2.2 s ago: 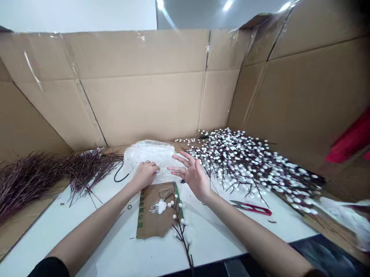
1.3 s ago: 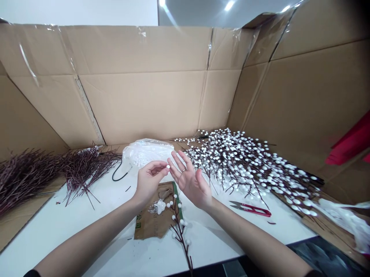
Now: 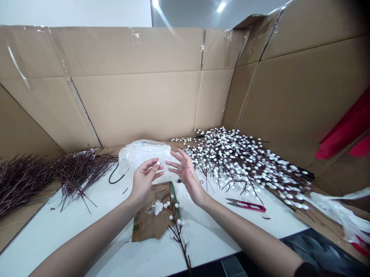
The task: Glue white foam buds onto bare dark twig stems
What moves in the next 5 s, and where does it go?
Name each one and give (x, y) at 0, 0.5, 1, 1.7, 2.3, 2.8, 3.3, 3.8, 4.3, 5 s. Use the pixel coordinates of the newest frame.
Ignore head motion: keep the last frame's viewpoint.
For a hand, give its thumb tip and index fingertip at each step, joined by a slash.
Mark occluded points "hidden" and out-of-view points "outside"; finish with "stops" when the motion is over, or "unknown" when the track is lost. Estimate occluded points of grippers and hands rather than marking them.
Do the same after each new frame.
dark twig with white buds: (178, 229) (178, 229) (178, 226) (159, 233) (163, 227) (166, 229) (168, 229) (166, 228) (166, 228) (160, 214)
white foam bud: (158, 162) (138, 151) (142, 157) (147, 190) (149, 193) (152, 196) (154, 198) (154, 198) (154, 199) (146, 183)
left hand: (158, 164)/(158, 160) (138, 152)/(139, 150) (142, 159)/(143, 157) (149, 190)/(148, 190) (151, 191)/(152, 193) (153, 194)/(154, 196) (155, 197)/(155, 198) (155, 197)/(155, 199) (155, 198)/(155, 200) (143, 186)/(144, 183)
right hand: (188, 165)/(178, 150) (165, 203)/(178, 199) (164, 193)/(170, 195) (162, 197)/(162, 196) (160, 192)/(162, 199) (157, 199)/(160, 206) (157, 200)/(160, 208) (156, 199)/(158, 207) (155, 200)/(160, 208) (156, 198)/(160, 199)

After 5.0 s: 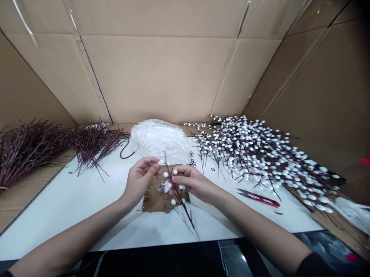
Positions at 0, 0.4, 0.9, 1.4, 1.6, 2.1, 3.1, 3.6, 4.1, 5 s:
dark twig with white buds: (179, 195) (196, 186) (198, 186) (195, 189) (196, 190) (200, 186) (198, 185) (193, 181) (199, 186) (199, 186)
white foam bud: (160, 162) (162, 162) (163, 162) (165, 162) (165, 162) (171, 155) (168, 160) (168, 166) stops
white foam bud: hidden (170, 187) (170, 185) (162, 168) (162, 168) (164, 172) (162, 170) (163, 171) (162, 170) (143, 195)
left hand: (158, 164)/(158, 162) (170, 189)/(173, 187) (170, 185)/(172, 186) (162, 167)/(163, 166) (161, 167)/(163, 165) (164, 171)/(164, 170) (162, 169)/(163, 168) (163, 170)/(163, 169) (162, 170)/(163, 169) (146, 187)/(147, 186)
right hand: (172, 179)/(174, 179) (180, 167)/(182, 168) (179, 168)/(184, 169) (177, 174)/(183, 175) (177, 174)/(183, 174) (182, 167)/(187, 169) (177, 170)/(181, 173) (181, 165)/(182, 164) unknown

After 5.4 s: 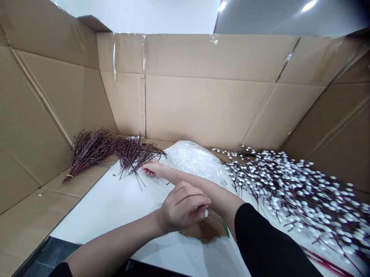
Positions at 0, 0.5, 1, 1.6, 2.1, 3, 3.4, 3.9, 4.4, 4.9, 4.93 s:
white foam bud: (206, 213) (208, 214) (209, 215) (211, 215) (199, 188) (197, 182) stops
bare dark branched twig: hidden hidden hidden (156, 151) (191, 130) (198, 165) (198, 165) (197, 166) (196, 168) (201, 161) (201, 161)
left hand: (205, 203)/(212, 202) (206, 203)/(212, 201) (207, 205)/(214, 204) (208, 206)/(215, 205) (196, 190)/(200, 187) (196, 180)/(195, 179) (197, 180)/(196, 182) stops

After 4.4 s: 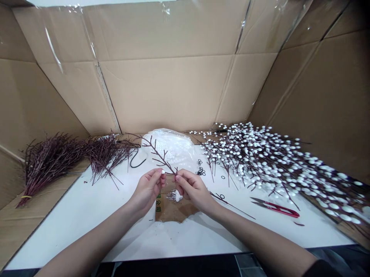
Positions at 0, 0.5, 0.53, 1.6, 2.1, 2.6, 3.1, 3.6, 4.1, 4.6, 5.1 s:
white foam bud: (163, 172) (161, 170) (161, 170) (159, 168) (160, 169) (160, 169) (159, 167) (159, 168) (155, 164) stops
bare dark branched twig: (161, 157) (164, 149) (164, 149) (156, 158) (158, 154) (155, 157) (156, 156) (155, 156) (161, 154) stops
left hand: (162, 169)/(164, 174) (160, 167)/(163, 172) (160, 167)/(162, 172) (159, 167)/(161, 171) (159, 167)/(161, 173) (160, 168)/(161, 172) (158, 167)/(160, 171) (158, 167)/(160, 172) (153, 163)/(156, 166) stops

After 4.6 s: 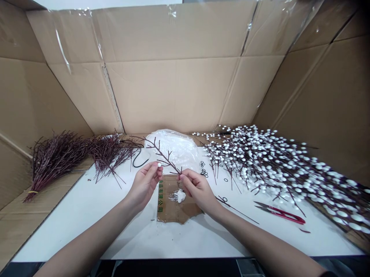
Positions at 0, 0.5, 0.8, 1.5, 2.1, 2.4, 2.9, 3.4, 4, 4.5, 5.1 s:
white foam bud: (160, 165) (159, 165) (159, 164) (158, 163) (157, 163) (157, 163) (155, 161) (155, 162) (153, 161) stops
left hand: (159, 163)/(161, 166) (158, 163)/(160, 166) (158, 163)/(160, 165) (156, 162)/(158, 165) (156, 161)/(158, 165) (155, 161)/(157, 164) (154, 160)/(156, 162) (154, 160)/(156, 164) (153, 159)/(155, 163) (151, 157)/(152, 162) (150, 157)/(152, 162)

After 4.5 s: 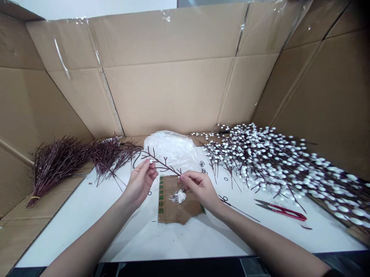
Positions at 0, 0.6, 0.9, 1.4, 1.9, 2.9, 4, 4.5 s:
white foam bud: (151, 161) (150, 161) (150, 160) (142, 155) stops
left hand: (150, 159)/(151, 164) (149, 159)/(151, 164) (148, 158)/(150, 163) (140, 153)/(143, 159) stops

